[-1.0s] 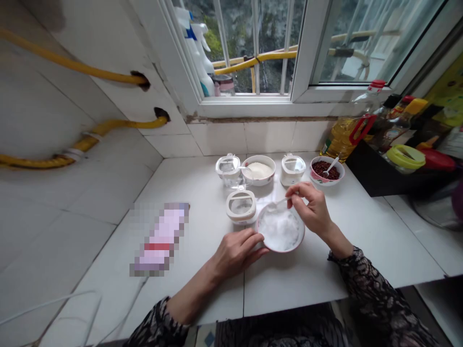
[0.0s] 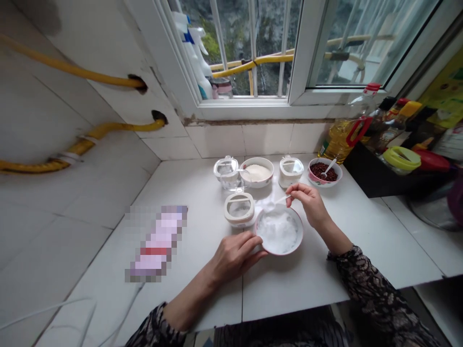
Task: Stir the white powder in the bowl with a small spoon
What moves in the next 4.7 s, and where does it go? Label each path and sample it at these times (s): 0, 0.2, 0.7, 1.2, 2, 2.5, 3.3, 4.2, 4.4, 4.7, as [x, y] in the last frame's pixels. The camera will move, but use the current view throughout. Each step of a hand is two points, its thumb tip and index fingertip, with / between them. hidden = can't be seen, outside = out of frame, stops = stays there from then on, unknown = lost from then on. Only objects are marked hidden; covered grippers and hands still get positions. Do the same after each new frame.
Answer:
small white plastic spoon: [278, 201] [258, 198] [278, 203] [281, 210] [256, 199] [281, 205] [280, 207] [278, 203] [281, 208] [279, 211]
right hand: [290, 192]/[286, 194] [275, 199]/[270, 198] [291, 195]/[285, 197] [290, 201]/[285, 207] [275, 201]/[264, 199] [294, 195]/[286, 200] [292, 198]/[285, 201] [290, 198]/[281, 202] [290, 200]/[284, 207] [288, 202]/[281, 208]

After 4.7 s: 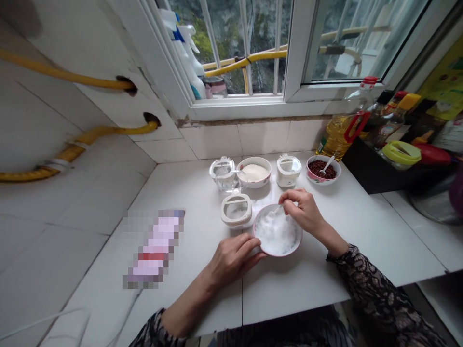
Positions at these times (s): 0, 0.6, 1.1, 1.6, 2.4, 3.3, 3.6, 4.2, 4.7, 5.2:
small white plastic spoon: [277, 211] [278, 211] [278, 207] [244, 211] [280, 211] [280, 209] [275, 214] [277, 209] [277, 208] [263, 194]
right hand: [286, 202]/[280, 208] [287, 200]/[280, 207] [291, 197]/[284, 200] [268, 214]/[251, 212] [290, 200]/[284, 207] [287, 204]/[281, 210] [282, 205]/[277, 213] [287, 199]/[280, 207] [287, 200]/[281, 207] [282, 191]/[273, 191]

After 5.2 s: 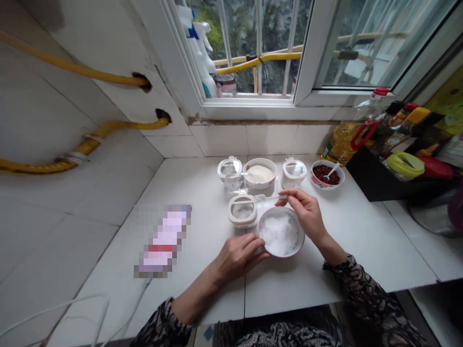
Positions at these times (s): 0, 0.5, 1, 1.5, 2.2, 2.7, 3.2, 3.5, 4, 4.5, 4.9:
small white plastic spoon: [270, 198] [279, 206] [281, 212] [278, 203] [283, 209] [283, 211] [278, 215] [283, 211] [271, 197] [274, 202] [277, 215]
right hand: [288, 196]/[279, 195] [291, 201]/[283, 204] [290, 203]/[284, 209] [292, 196]/[286, 198] [293, 201]/[285, 206] [290, 203]/[285, 209] [287, 207]/[281, 213] [294, 203]/[288, 208] [287, 198]/[280, 196] [290, 201]/[279, 202] [287, 208]/[279, 213]

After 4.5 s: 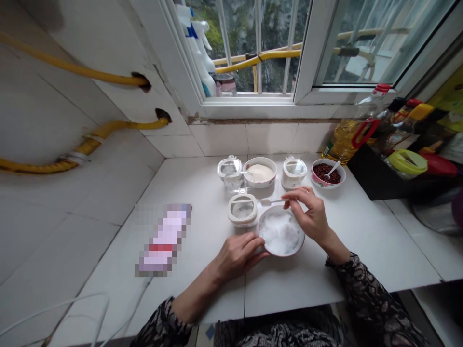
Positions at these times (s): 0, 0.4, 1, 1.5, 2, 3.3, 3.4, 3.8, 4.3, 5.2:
small white plastic spoon: [274, 201] [277, 214] [283, 210] [253, 203] [281, 203] [269, 200] [257, 202] [278, 207] [280, 211] [251, 211]
right hand: [290, 200]/[279, 201] [287, 207]/[280, 212] [296, 200]/[289, 202] [273, 210]/[259, 206] [294, 198]/[286, 200] [286, 198]/[281, 198] [276, 207]/[269, 207] [291, 202]/[285, 207] [291, 204]/[286, 210] [270, 217]/[258, 219]

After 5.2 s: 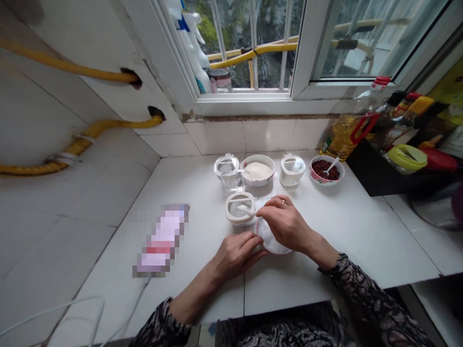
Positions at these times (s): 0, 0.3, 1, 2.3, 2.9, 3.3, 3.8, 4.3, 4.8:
small white plastic spoon: [248, 210] [282, 206] [280, 210] [286, 207] [284, 207] [278, 210] [279, 203] [257, 203] [279, 211]
right hand: [268, 216]/[256, 218] [294, 199]/[287, 204] [292, 200]/[287, 203] [296, 198]/[291, 202] [295, 197]/[290, 200] [288, 202]/[284, 206] [291, 193]/[289, 194] [280, 205]/[268, 205] [289, 204]/[282, 210]

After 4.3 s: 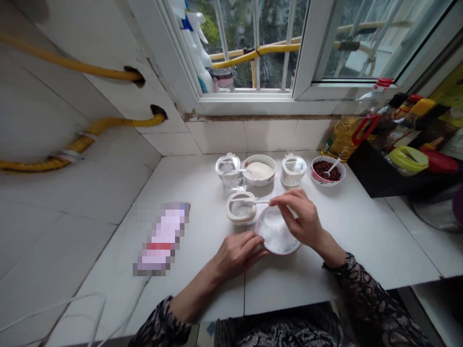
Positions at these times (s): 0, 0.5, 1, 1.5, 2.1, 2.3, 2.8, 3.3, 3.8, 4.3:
small white plastic spoon: [258, 202] [280, 211] [283, 210] [255, 202] [282, 206] [278, 209] [280, 208] [261, 200] [279, 208] [277, 211]
right hand: [282, 205]/[270, 205] [290, 204]/[283, 210] [297, 196]/[293, 200] [275, 205]/[267, 204] [293, 200]/[287, 203] [288, 203]/[282, 207] [294, 198]/[289, 200] [278, 201]/[275, 200] [293, 203]/[286, 207] [290, 206]/[284, 210]

